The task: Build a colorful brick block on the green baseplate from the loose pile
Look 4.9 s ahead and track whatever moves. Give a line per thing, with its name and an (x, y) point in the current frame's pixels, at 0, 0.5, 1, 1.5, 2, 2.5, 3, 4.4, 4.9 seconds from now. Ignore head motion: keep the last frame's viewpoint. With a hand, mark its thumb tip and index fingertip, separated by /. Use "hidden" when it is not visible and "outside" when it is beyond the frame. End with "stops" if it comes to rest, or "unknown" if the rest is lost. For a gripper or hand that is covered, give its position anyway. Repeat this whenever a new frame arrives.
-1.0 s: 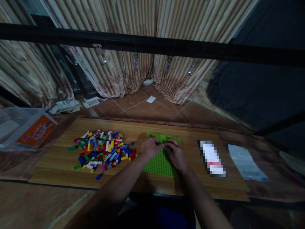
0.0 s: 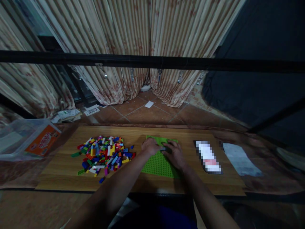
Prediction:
left hand: (161, 146)/(157, 146) (149, 149)/(151, 144) (165, 159)/(166, 148) (165, 159)/(166, 149) (166, 159)/(167, 149) (165, 158)/(166, 148) (162, 160)/(158, 147) (160, 160)/(156, 146) (132, 169)/(133, 158)
right hand: (164, 150)/(163, 144) (168, 144)/(165, 145) (172, 143)/(167, 145) (171, 144)/(167, 146) (170, 144)/(166, 146) (169, 144)/(166, 147) (170, 144)/(166, 147) (169, 144)/(167, 145) (148, 155)/(144, 152)

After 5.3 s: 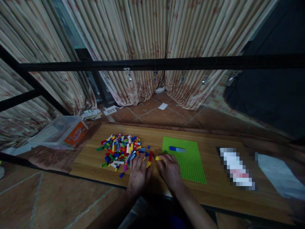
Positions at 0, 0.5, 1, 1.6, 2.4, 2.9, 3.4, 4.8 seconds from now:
yellow brick: (158, 158) (171, 151) (171, 151) (171, 151) (171, 153) stops
left hand: (148, 167)/(149, 157) (166, 162)/(165, 148) (167, 159)/(167, 144) (167, 159)/(169, 148) (164, 161)/(172, 154) (167, 159)/(171, 149) (174, 162)/(174, 151) (128, 170)/(128, 159)
right hand: (161, 160)/(158, 158) (170, 154)/(172, 153) (173, 154)/(171, 152) (173, 154)/(170, 152) (172, 153)/(169, 152) (180, 153)/(176, 150) (180, 153)/(175, 150) (177, 159)/(174, 157)

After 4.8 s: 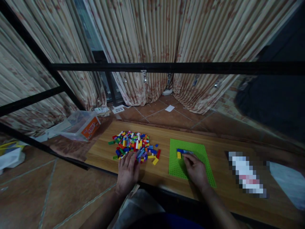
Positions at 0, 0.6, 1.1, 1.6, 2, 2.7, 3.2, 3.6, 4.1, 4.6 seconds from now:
yellow brick: (155, 162) (155, 162) (155, 162) (155, 162) (155, 162) (166, 163) (180, 160) (180, 160) (164, 158) (160, 159)
left hand: (138, 164)/(138, 154) (137, 156)/(133, 146) (135, 147)/(135, 142) (135, 147)/(135, 142) (135, 147)/(136, 142) (136, 149)/(137, 145) (136, 149)/(137, 145) (136, 149)/(137, 145) (140, 154)/(140, 153) (144, 150)/(146, 148)
right hand: (185, 158)/(182, 156) (164, 166)/(159, 164) (143, 156)/(139, 153) (145, 154)/(142, 152) (160, 159)/(157, 156) (167, 164)/(164, 159) (181, 163)/(182, 151) (179, 163)/(182, 153) (167, 161)/(165, 154) (165, 162)/(162, 156)

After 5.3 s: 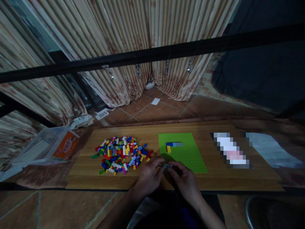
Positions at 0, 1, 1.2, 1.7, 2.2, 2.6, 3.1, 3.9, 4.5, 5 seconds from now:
small gray brick: (166, 166) (170, 156) stops
dark blue brick: hidden (144, 151) (148, 150) (166, 163) hidden hidden hidden (172, 169) (190, 162) (189, 156)
left hand: (160, 167)/(164, 162) (142, 153)/(145, 150) (148, 153)/(149, 150) (163, 162)/(167, 157) (168, 166)/(171, 155) (169, 167)/(171, 156) (171, 169)/(171, 156) (172, 173)/(172, 158) (171, 155)/(166, 156) (170, 157)/(165, 157)
right hand: (169, 168)/(167, 164) (169, 159)/(171, 155) (171, 158)/(171, 154) (171, 156)/(171, 155) (174, 155)/(171, 155) (174, 154)/(171, 155) (173, 154)/(171, 156) (173, 170)/(169, 165) (190, 164)/(187, 160) (191, 158)/(188, 155)

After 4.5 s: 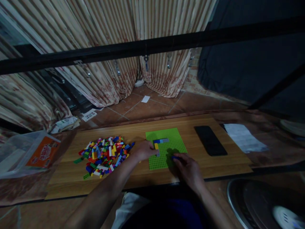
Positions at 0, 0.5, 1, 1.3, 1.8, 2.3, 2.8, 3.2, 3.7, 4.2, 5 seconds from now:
dark blue brick: (175, 156) (174, 152) (171, 145) (170, 144) stops
left hand: (158, 152)/(154, 153) (157, 154)/(153, 154) (158, 153)/(154, 155) (158, 153)/(154, 154) (161, 137)/(161, 135) (167, 141)/(167, 139) (166, 141)/(167, 140) (165, 141)/(167, 140) (167, 140)/(166, 139) (168, 141)/(167, 140) (169, 146)/(167, 140)
right hand: (175, 158)/(173, 155) (175, 153)/(173, 150) (171, 146)/(172, 144) (171, 146)/(171, 143) (168, 144)/(170, 141) (168, 144)/(169, 144) (168, 144)/(168, 144) (167, 145)/(168, 143) (175, 144)/(172, 143) stops

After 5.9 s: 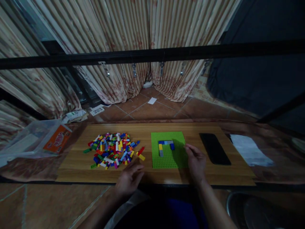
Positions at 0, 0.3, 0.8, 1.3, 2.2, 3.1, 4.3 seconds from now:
yellow brick: (142, 157) (142, 157) (142, 157) (142, 157) (174, 155) (172, 153) (172, 151)
left hand: (142, 172)/(145, 168) (139, 177)/(144, 175) (140, 174)/(144, 173) (133, 174)/(135, 175) (134, 171)/(135, 173) (137, 170)/(141, 168) (172, 165)/(174, 154)
right hand: (186, 147)/(184, 145) (171, 147)/(171, 140) (163, 156)/(171, 141) (158, 157)/(163, 146) (173, 158)/(175, 155) (177, 153)/(177, 152) (177, 151)/(175, 153)

